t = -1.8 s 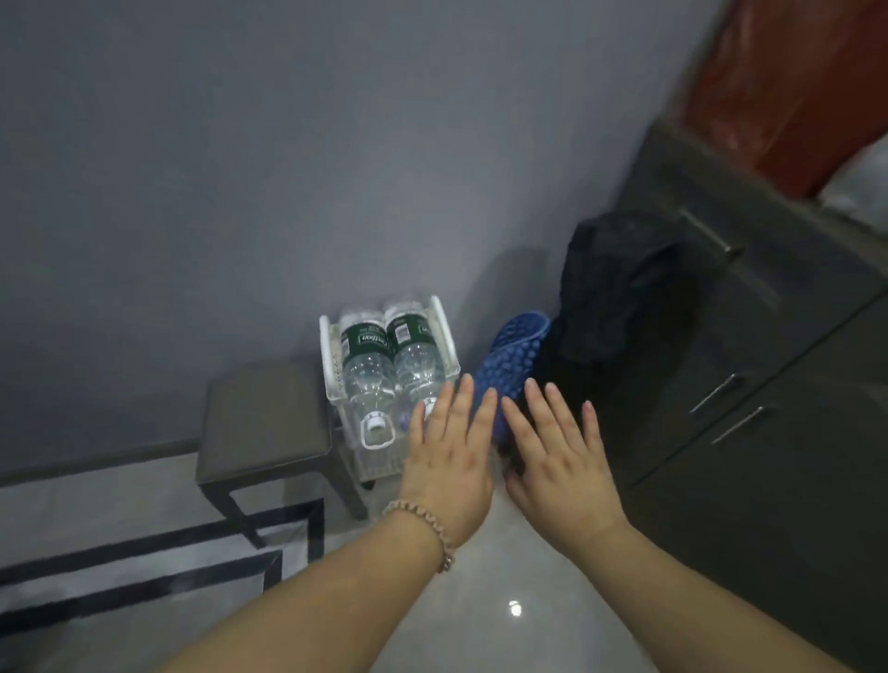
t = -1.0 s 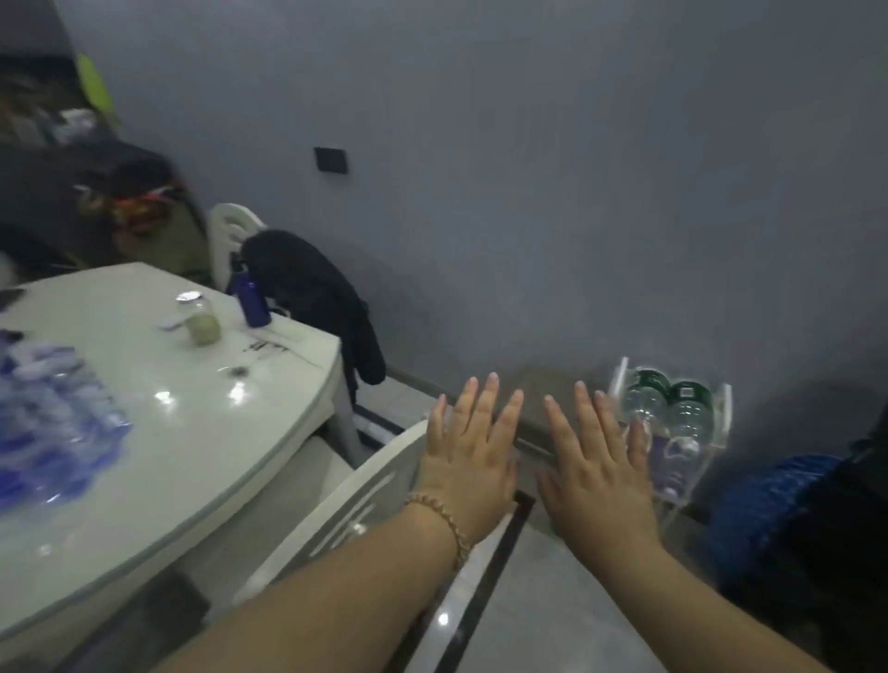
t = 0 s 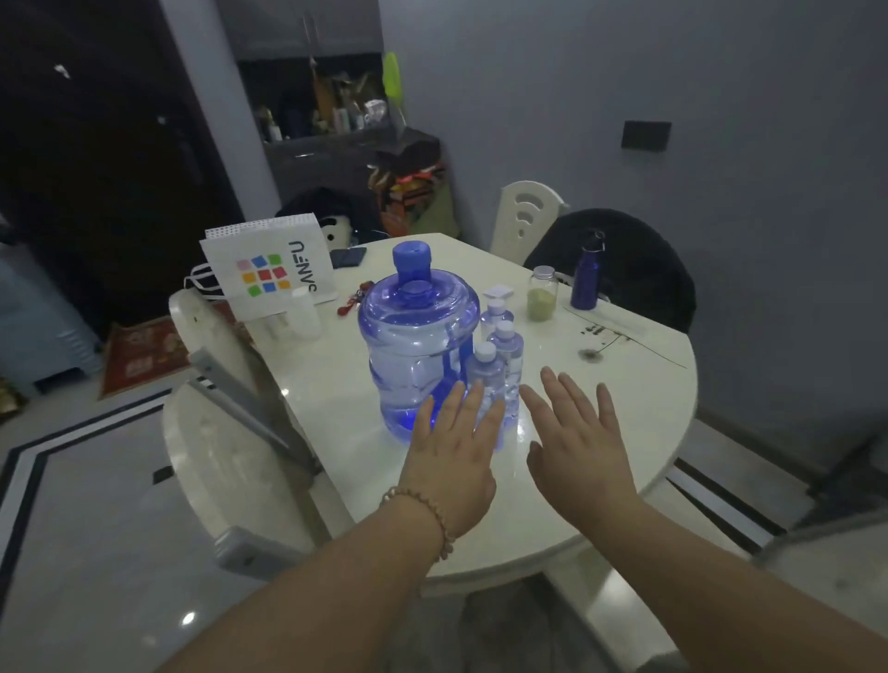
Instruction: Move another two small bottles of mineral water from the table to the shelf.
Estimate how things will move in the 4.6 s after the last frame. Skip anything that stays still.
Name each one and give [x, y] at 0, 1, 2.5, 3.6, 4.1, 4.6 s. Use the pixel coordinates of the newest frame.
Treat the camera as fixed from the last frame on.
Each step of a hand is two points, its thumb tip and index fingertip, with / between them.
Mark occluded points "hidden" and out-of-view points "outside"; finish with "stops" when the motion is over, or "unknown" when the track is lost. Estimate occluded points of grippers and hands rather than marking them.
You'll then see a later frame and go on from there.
small clear water bottle: [486, 384] hidden [472, 458] outside outside outside
small clear water bottle: [508, 369] [506, 384] [513, 474] outside hidden outside
left hand: [488, 449]/[493, 386] [473, 398]/[480, 364] [452, 517]/[473, 470] outside unknown
right hand: [535, 449]/[528, 387] [506, 376]/[498, 348] [457, 519]/[480, 480] outside unknown

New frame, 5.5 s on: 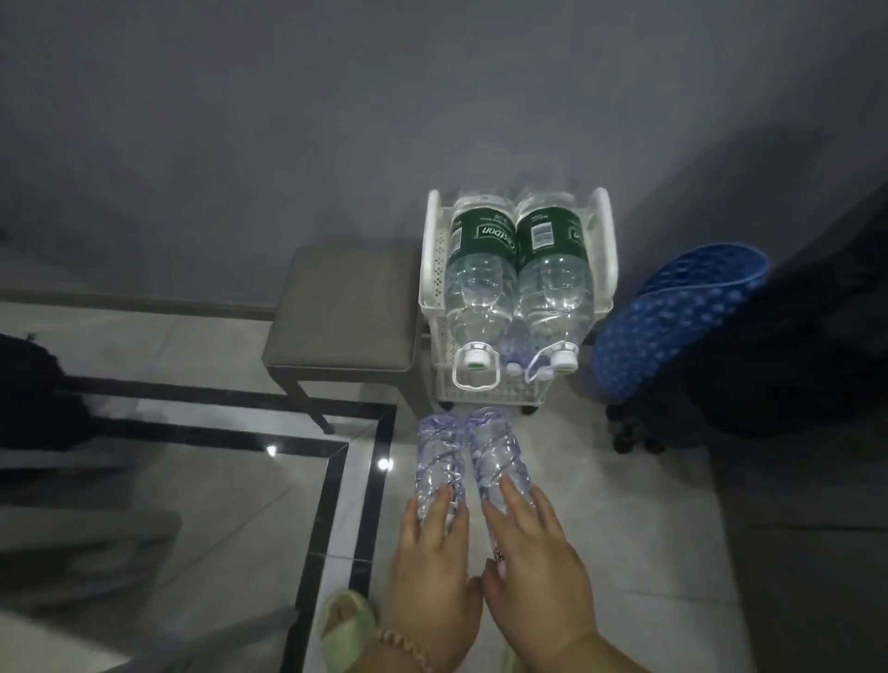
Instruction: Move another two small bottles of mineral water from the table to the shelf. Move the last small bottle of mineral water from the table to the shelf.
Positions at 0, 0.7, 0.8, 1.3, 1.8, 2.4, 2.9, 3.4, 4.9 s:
small clear water bottle: [441, 469] [459, 363] [460, 361] [453, 350] [454, 350] [456, 345] [456, 340] [452, 339] hidden
small clear water bottle: [498, 463] [494, 360] [492, 355] [478, 349] [478, 369] [484, 337] [483, 331] [473, 342] hidden
left hand: [485, 559]/[460, 484] [476, 402]/[478, 375] [480, 391]/[482, 362] [472, 387]/[476, 347] [469, 382]/[468, 357] [467, 359]/[467, 332] [464, 362]/[465, 336] [457, 401]/[458, 372] unknown
right hand: [488, 587]/[476, 509] [481, 402]/[481, 376] [480, 392]/[479, 369] [468, 383]/[469, 355] [474, 396]/[465, 380] [475, 362]/[475, 338] [470, 373]/[480, 341] [469, 396]/[470, 364] unknown

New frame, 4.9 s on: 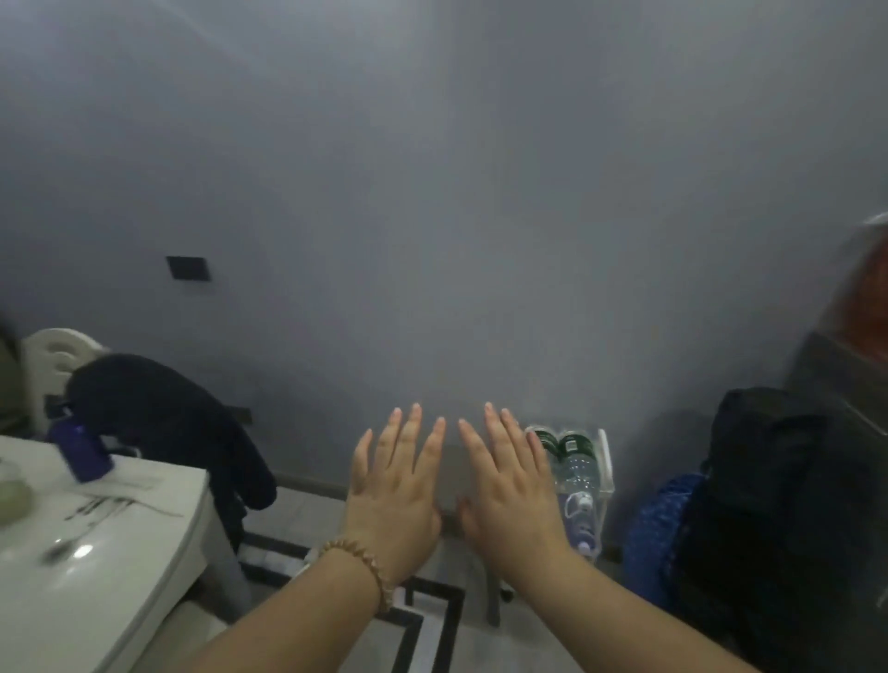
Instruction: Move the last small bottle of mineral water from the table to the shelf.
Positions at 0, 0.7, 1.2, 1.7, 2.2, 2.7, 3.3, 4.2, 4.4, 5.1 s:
small clear water bottle: hidden outside outside outside outside outside outside outside outside [543, 613]
left hand: [434, 502]/[434, 415] outside outside outside outside outside outside outside outside [506, 602]/[536, 549]
right hand: [461, 516]/[466, 431] outside outside outside outside outside outside outside outside outside/[544, 580]

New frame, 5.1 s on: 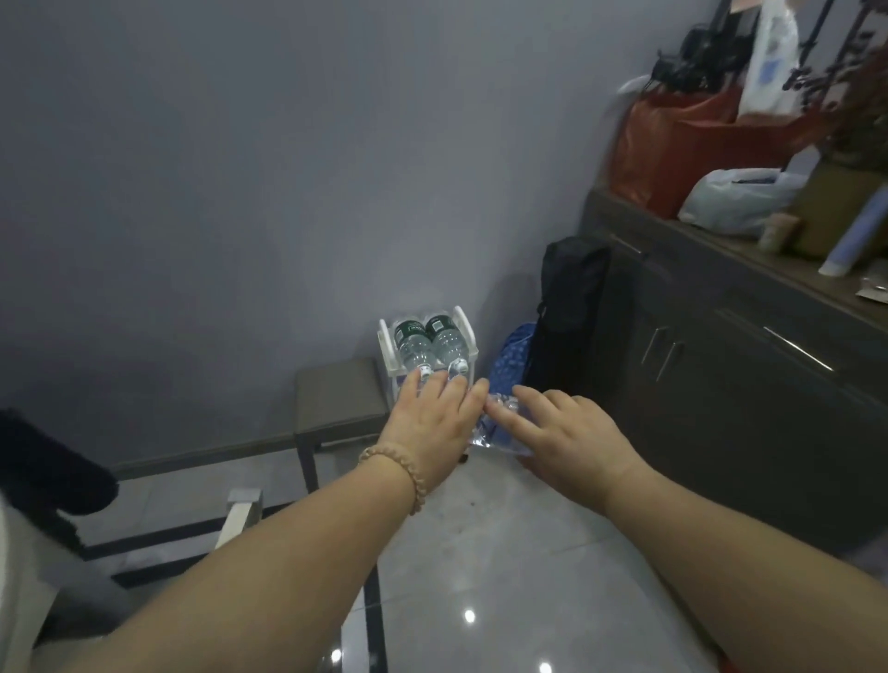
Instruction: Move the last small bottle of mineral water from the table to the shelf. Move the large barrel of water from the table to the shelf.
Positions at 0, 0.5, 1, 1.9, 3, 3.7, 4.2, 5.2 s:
small clear water bottle: [493, 423] [463, 351] [442, 331] [426, 321] [424, 316] [431, 329] stops
left hand: [463, 428]/[477, 377] [446, 356]/[453, 319] [424, 341]/[433, 301] [425, 337]/[417, 312] [431, 326]/[423, 304] [452, 270]/[435, 230] [344, 310]/[313, 242] unknown
right hand: [525, 466]/[493, 395] [494, 373]/[465, 331] [471, 341]/[443, 319] [426, 327]/[424, 315] [428, 311]/[426, 298] [451, 271]/[445, 232] [361, 305]/[341, 239] unknown

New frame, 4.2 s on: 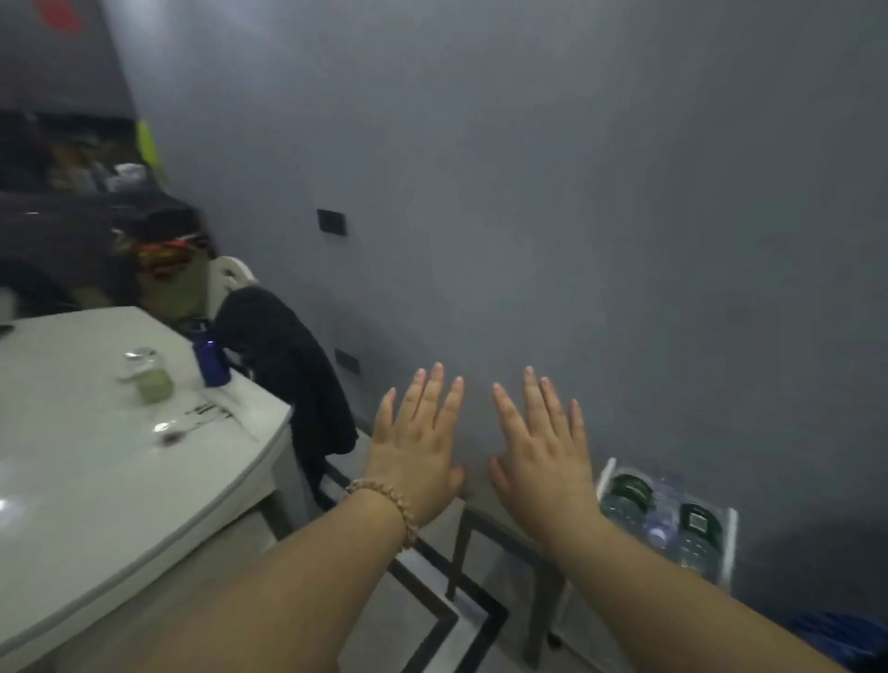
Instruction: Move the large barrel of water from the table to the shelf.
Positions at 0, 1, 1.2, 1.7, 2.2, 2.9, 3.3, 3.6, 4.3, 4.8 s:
left hand: [466, 451]/[454, 372] outside outside outside outside outside outside outside outside outside
right hand: [491, 455]/[500, 378] outside outside outside outside outside outside outside outside outside

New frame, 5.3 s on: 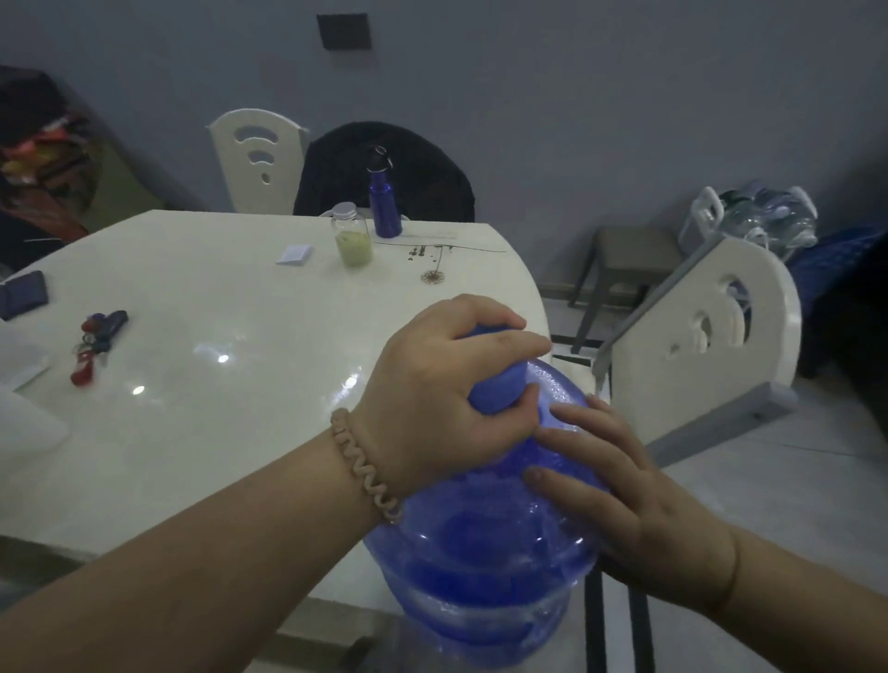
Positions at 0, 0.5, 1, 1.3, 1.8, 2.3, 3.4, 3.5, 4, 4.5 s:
large blue water barrel: [486, 520] outside outside outside outside outside [763, 107] [753, 102] [708, 107] [683, 131]
left hand: [531, 380]/[535, 333] outside outside outside outside outside [754, 79]/[749, 73] [745, 77]/[741, 69] [705, 89]/[703, 80] [681, 115]/[678, 109]
right hand: [528, 510]/[519, 449] outside outside outside outside outside [762, 116]/[754, 110] [755, 111]/[747, 105] [718, 114]/[708, 110] [691, 139]/[684, 135]

